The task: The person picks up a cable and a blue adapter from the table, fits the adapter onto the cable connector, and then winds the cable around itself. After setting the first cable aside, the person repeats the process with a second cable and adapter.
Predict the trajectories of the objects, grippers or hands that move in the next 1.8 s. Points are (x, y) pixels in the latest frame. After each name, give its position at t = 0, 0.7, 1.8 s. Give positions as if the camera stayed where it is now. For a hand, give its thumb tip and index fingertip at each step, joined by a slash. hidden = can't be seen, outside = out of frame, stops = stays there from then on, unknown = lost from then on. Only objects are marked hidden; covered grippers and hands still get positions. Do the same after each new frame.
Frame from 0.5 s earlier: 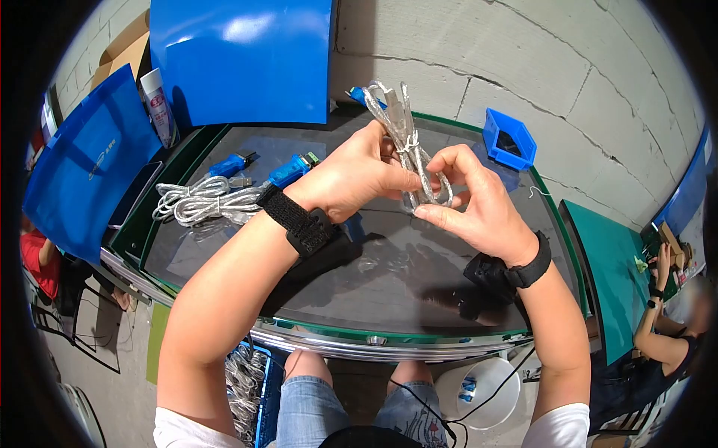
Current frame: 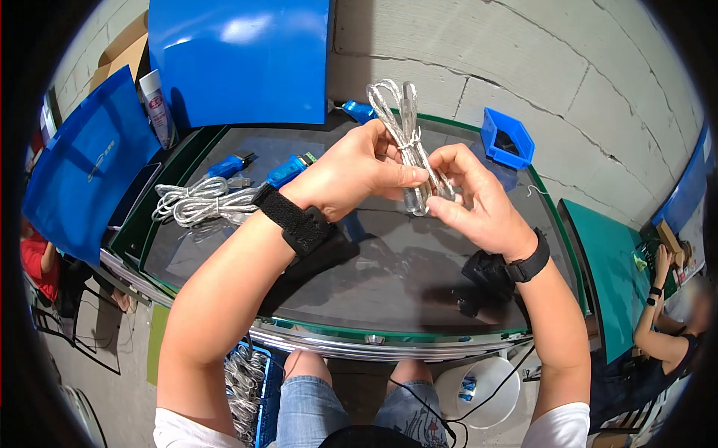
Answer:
coiled silver cable with blue adapter: (409, 144) (403, 134) (447, 193)
left hand: (425, 174)/(413, 147) (427, 156)/(416, 143) (443, 226)/(445, 203)
right hand: (435, 200)/(431, 167) (434, 195)/(429, 152) (435, 194)/(421, 172)

